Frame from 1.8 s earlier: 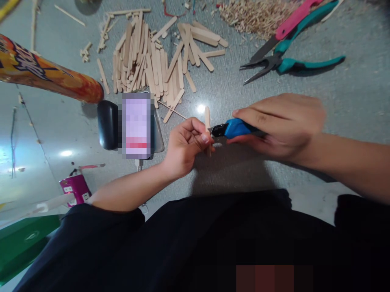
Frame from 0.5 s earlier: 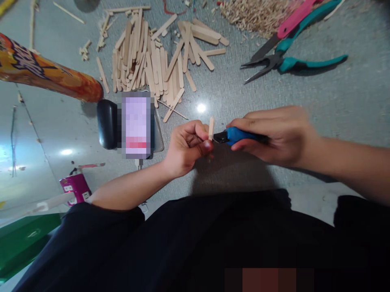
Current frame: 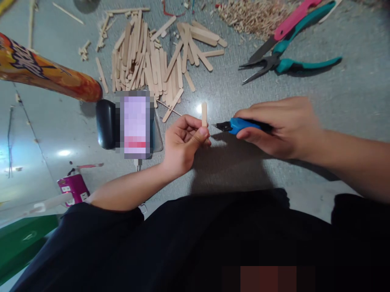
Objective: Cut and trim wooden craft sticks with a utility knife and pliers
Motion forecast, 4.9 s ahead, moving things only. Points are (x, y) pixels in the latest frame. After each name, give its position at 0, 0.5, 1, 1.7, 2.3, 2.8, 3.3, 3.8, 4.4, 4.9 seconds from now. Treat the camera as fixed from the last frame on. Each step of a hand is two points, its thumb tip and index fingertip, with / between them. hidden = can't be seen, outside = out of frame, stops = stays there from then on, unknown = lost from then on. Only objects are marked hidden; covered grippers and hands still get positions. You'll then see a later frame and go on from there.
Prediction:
blue utility knife: (245, 126) (242, 125) (243, 125) (243, 134) (239, 130) (241, 127) (243, 128) (244, 133) (242, 132) (242, 129)
wooden craft stick: (205, 124) (207, 125) (208, 125) (210, 136) (207, 133) (206, 130) (207, 130) (210, 135) (208, 134) (208, 133)
left hand: (214, 126)/(199, 131) (219, 129)/(200, 132) (216, 128)/(202, 132) (224, 141)/(202, 142) (223, 138)/(199, 139) (218, 132)/(199, 137) (216, 131)/(202, 136) (219, 141)/(204, 142) (224, 141)/(200, 141) (218, 134)/(200, 138)
right hand: (234, 139)/(235, 132) (230, 138)/(233, 129) (232, 142)/(234, 130) (233, 146)/(228, 136) (227, 148)/(228, 134) (228, 145)/(232, 121) (231, 144)/(231, 130) (233, 145)/(235, 141) (228, 147)/(228, 136) (229, 146)/(232, 125)

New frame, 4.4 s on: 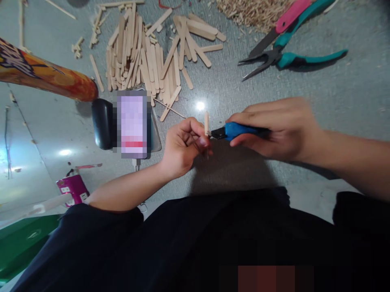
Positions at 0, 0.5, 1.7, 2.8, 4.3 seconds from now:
blue utility knife: (241, 131) (242, 128) hidden (243, 122) (238, 130)
wooden craft stick: (207, 134) (207, 132) (209, 136) (207, 124) (206, 134)
left hand: (223, 141)/(199, 141) (217, 133)/(198, 137) (224, 141)/(199, 140) (216, 127)/(200, 132) (221, 136)/(197, 139)
right hand: (227, 147)/(227, 135) (229, 146)/(231, 123) unknown

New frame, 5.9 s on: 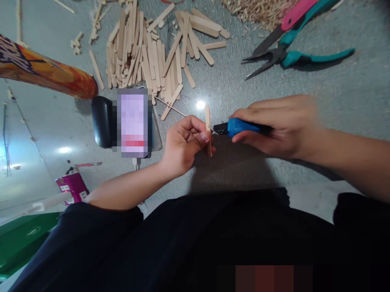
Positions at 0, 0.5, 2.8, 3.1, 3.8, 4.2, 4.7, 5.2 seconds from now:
blue utility knife: (243, 127) (242, 122) hidden hidden (249, 101) (246, 124) (273, 80) (287, 99)
wooden craft stick: (208, 130) (208, 128) (224, 141) (220, 143) (224, 92) (222, 115) stops
left hand: (222, 130)/(200, 136) (221, 128)/(202, 135) (216, 137)/(214, 140) (213, 136)/(213, 137) (207, 132)/(207, 125) (198, 132)/(211, 125) (220, 148)/(230, 123) (224, 153)/(235, 124)
right hand: (229, 144)/(232, 129) (229, 142)/(233, 119) unknown

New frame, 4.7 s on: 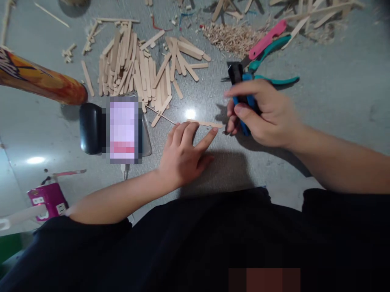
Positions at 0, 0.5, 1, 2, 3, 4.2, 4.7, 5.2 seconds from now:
blue utility knife: (243, 97) (254, 111) (265, 125) (257, 128) (254, 139) (272, 140) hidden hidden
left hand: (207, 153)/(215, 130) (210, 158)/(219, 131) (210, 161)/(216, 131) (210, 160)/(217, 132) (214, 161)/(218, 133) stops

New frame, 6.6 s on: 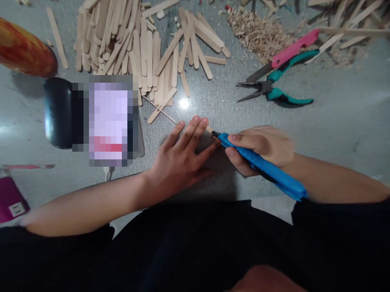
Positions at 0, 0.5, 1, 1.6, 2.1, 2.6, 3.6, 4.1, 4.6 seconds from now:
blue utility knife: (261, 165) (267, 160) (260, 164) (251, 170) (257, 168) (254, 168) (249, 170) (262, 158) (260, 154)
right hand: (228, 147)/(224, 146) (225, 146)/(233, 147) unknown

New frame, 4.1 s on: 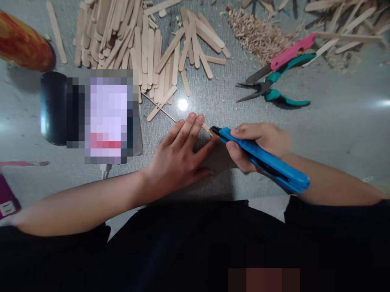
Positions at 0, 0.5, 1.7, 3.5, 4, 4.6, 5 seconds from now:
blue utility knife: (261, 157) (259, 153) (255, 159) (271, 155) (268, 159) (262, 165) (257, 165)
right hand: (226, 141)/(228, 135) (226, 139)/(225, 135) (219, 144)/(223, 145) (228, 141)/(232, 136) (227, 144)/(232, 143) (226, 145)/(230, 152) (224, 147)/(226, 151)

